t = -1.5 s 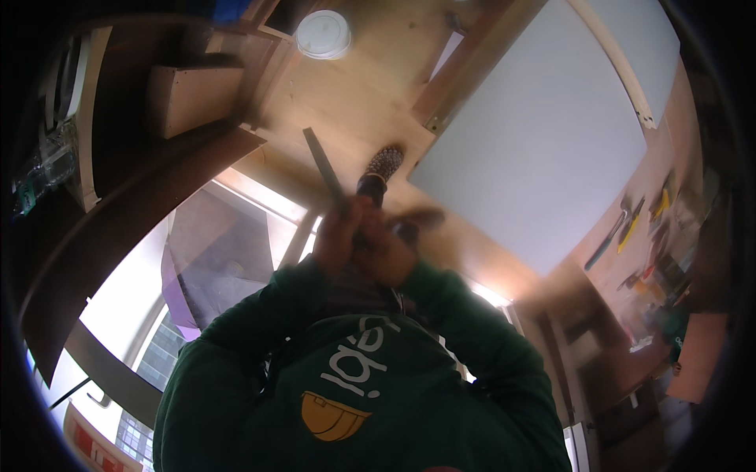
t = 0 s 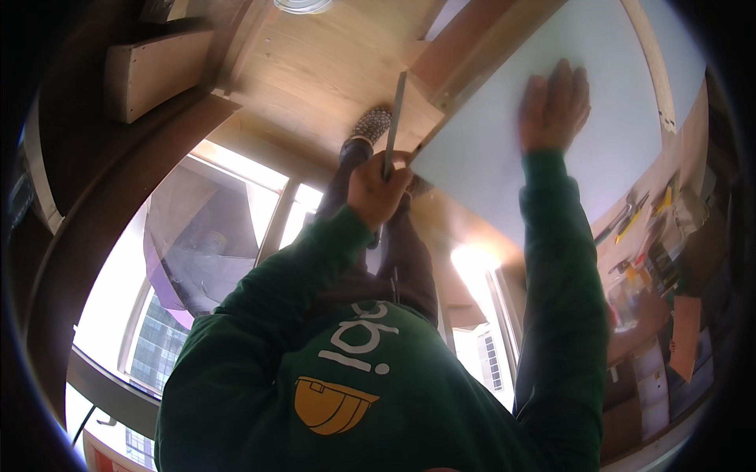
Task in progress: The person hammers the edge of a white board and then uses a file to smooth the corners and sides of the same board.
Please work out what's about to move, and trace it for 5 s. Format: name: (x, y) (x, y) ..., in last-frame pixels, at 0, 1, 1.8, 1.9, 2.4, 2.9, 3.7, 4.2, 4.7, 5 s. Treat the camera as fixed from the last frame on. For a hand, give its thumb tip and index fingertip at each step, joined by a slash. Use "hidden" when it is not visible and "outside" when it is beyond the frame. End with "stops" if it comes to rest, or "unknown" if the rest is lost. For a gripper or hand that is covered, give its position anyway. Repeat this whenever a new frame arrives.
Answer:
flat metal file with dark handle: (389, 163) (376, 147) (379, 162) (380, 162) (376, 163) (377, 174) (380, 174) (385, 172) (380, 166) (345, 151)
left hand: (405, 168)/(405, 160) (372, 157)/(376, 151) (404, 161)/(401, 168) (404, 162)/(402, 169) (404, 173)/(402, 164) (404, 172)/(402, 162) (407, 176)/(402, 164) (411, 179)/(404, 164) (401, 172)/(398, 161) (361, 152)/(360, 150)

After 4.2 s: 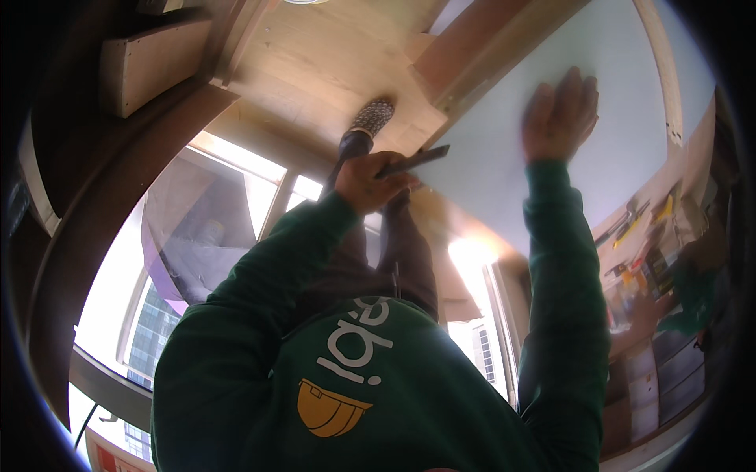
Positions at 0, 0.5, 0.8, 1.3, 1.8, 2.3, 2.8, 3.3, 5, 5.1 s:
flat metal file with dark handle: (385, 172) (380, 166) (344, 150) (453, 238) (507, 280) (494, 279) (481, 266) (503, 259) (519, 261) (521, 261)
left hand: (411, 180)/(405, 165) (401, 173)/(398, 161) (361, 152)/(359, 149) (485, 267)/(488, 245) (557, 220)/(578, 205) (576, 181)/(599, 174) (582, 181)/(604, 175) (584, 178)/(606, 172) unknown
right hand: (541, 87)/(573, 68) (539, 87)/(572, 68) (537, 83)/(573, 66) (449, 267)/(459, 245) (498, 283)/(496, 274) (502, 276)/(499, 265) (484, 264)/(486, 259) (497, 255)/(514, 261) (513, 257)/(528, 261) (514, 256)/(528, 261)

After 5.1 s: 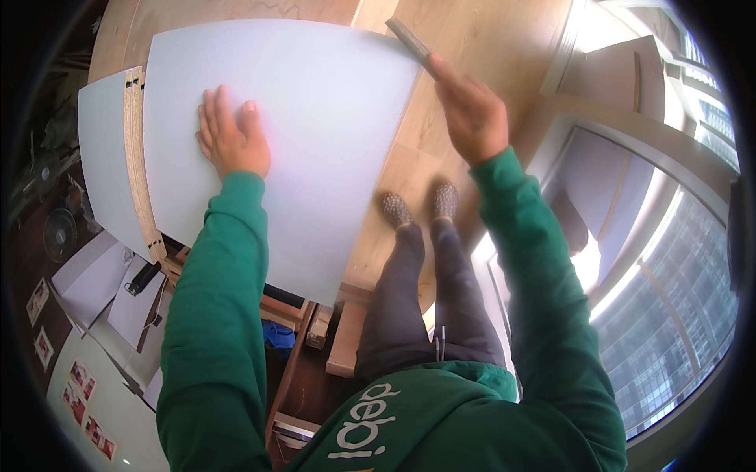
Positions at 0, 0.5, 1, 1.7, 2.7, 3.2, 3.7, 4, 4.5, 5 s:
flat metal file with dark handle: (444, 78) (444, 72) (450, 83) (450, 147) (424, 97) (423, 104) (423, 123) (429, 94) (449, 69) (446, 74)
right hand: (442, 95)/(435, 64) (441, 84)/(436, 55) (445, 89)/(442, 57) (445, 147)/(440, 120) (423, 116)/(416, 87) (415, 122)/(412, 93) (423, 135)/(420, 106) (427, 118)/(426, 90) (440, 82)/(443, 54) (439, 82)/(442, 54)

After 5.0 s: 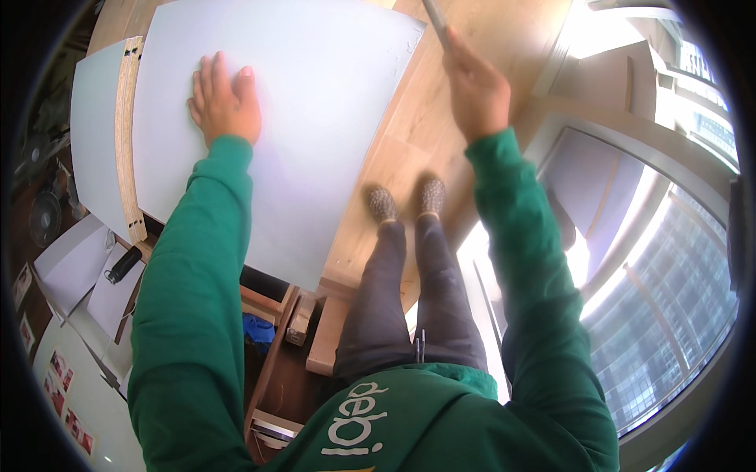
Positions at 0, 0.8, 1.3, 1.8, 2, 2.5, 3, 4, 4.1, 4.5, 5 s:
flat metal file with dark handle: (452, 54) (459, 53) (431, 175) (420, 126) (417, 163) (411, 161) (410, 127) (411, 152) (431, 86) (429, 83) (399, 211)
right hand: (446, 62)/(450, 36) (448, 61)/(459, 34) (423, 165)/(424, 173) (413, 126)/(413, 145) (408, 153)/(411, 169) (405, 156)/(409, 172) (401, 134)/(407, 154) (406, 144)/(407, 161) (419, 89)/(418, 113) (423, 80)/(422, 103) (391, 208)/(399, 220)

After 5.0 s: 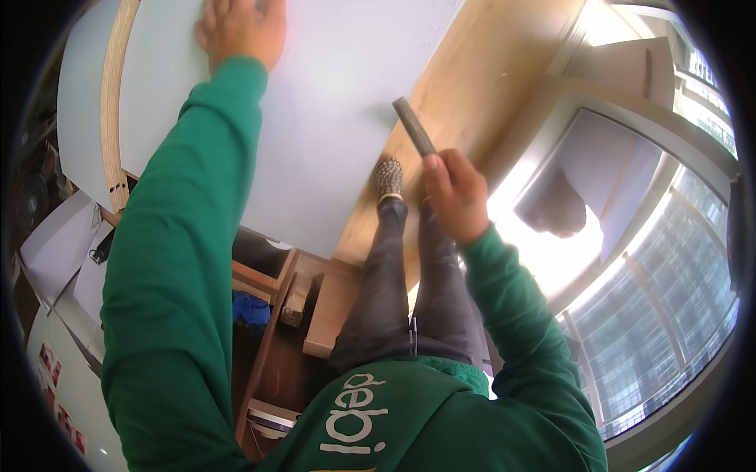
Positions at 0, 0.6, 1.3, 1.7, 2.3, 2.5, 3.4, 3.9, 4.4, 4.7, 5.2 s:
flat metal file with dark handle: (433, 164) (436, 159) (437, 102) (416, 112) (415, 171) (427, 93) (407, 213) (402, 193) (404, 127) (403, 167) (413, 109)
right hand: (426, 159)/(431, 175) (432, 135)/(436, 152) (433, 96)/(433, 118) (410, 121)/(409, 138) (415, 146)/(413, 166) (421, 101)/(416, 124) (400, 204)/(406, 209) (395, 177)/(399, 189) (398, 131)/(401, 150) (398, 155)/(403, 174) (402, 122)/(404, 144)

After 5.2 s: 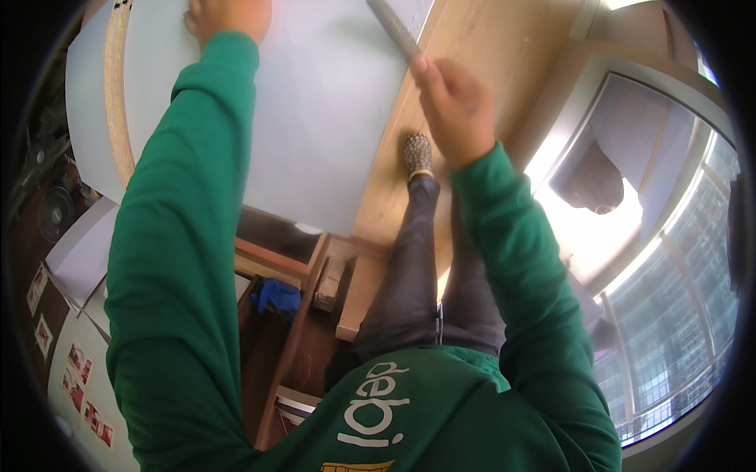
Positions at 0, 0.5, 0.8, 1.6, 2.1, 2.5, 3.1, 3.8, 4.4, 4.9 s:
flat metal file with dark handle: (422, 66) (474, 29) (506, 170) (520, 187) (532, 180) (513, 137) (458, 49) (447, 74) outside outside
right hand: (411, 81)/(418, 106) (469, 26)/(457, 56) (506, 143)/(497, 168) (523, 167)/(510, 185) (538, 164)/(533, 154) (506, 145)/(508, 105) (455, 67)/(442, 30) (452, 87)/(436, 49) outside outside

